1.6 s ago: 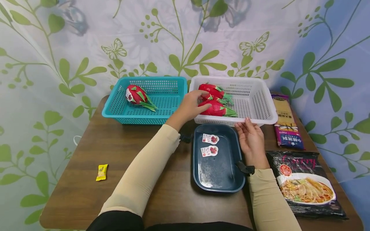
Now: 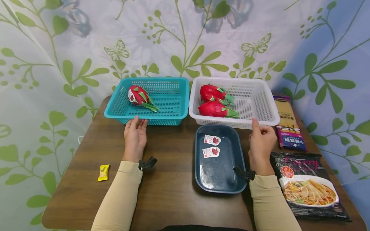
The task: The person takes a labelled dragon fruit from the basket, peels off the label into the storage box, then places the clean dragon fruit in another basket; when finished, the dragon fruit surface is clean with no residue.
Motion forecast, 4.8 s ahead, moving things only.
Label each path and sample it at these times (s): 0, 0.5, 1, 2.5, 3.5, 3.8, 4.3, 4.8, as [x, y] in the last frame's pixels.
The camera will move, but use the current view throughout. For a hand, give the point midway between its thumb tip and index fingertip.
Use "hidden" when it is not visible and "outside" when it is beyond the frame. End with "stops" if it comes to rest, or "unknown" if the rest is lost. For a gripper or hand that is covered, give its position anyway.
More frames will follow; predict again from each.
red dragon fruit with green tips: [139, 96] [139, 96] [139, 96] [143, 104] [147, 121] [154, 137] [157, 143] [162, 141]
white and red fruit label: [131, 96] [131, 96] [131, 96] [137, 102] [141, 116] [148, 133] [151, 139] [158, 133]
left hand: [137, 118] [136, 118] [136, 118] [137, 116] [136, 117] [138, 117] [141, 118] [160, 136]
right hand: [258, 123] [196, 94] [152, 99] [153, 97] [161, 108] [167, 124] [170, 133] [175, 131]

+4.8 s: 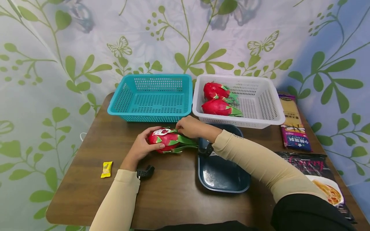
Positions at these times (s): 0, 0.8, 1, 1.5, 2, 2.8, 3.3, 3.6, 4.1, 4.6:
red dragon fruit with green tips: [165, 141] [167, 143] [166, 141] [167, 140] [166, 140] [167, 140] [167, 141] [164, 152] [172, 136] [193, 97]
white and red fruit label: [162, 132] [154, 139] [170, 133] [215, 155] [216, 166] stops
left hand: [164, 135] [164, 135] [165, 134] [165, 135] [165, 135] [166, 136] [166, 138] [165, 149] [176, 134] [200, 97]
right hand: [178, 131] [164, 134] [178, 130] [221, 154] [224, 164] [258, 116] [263, 122] stops

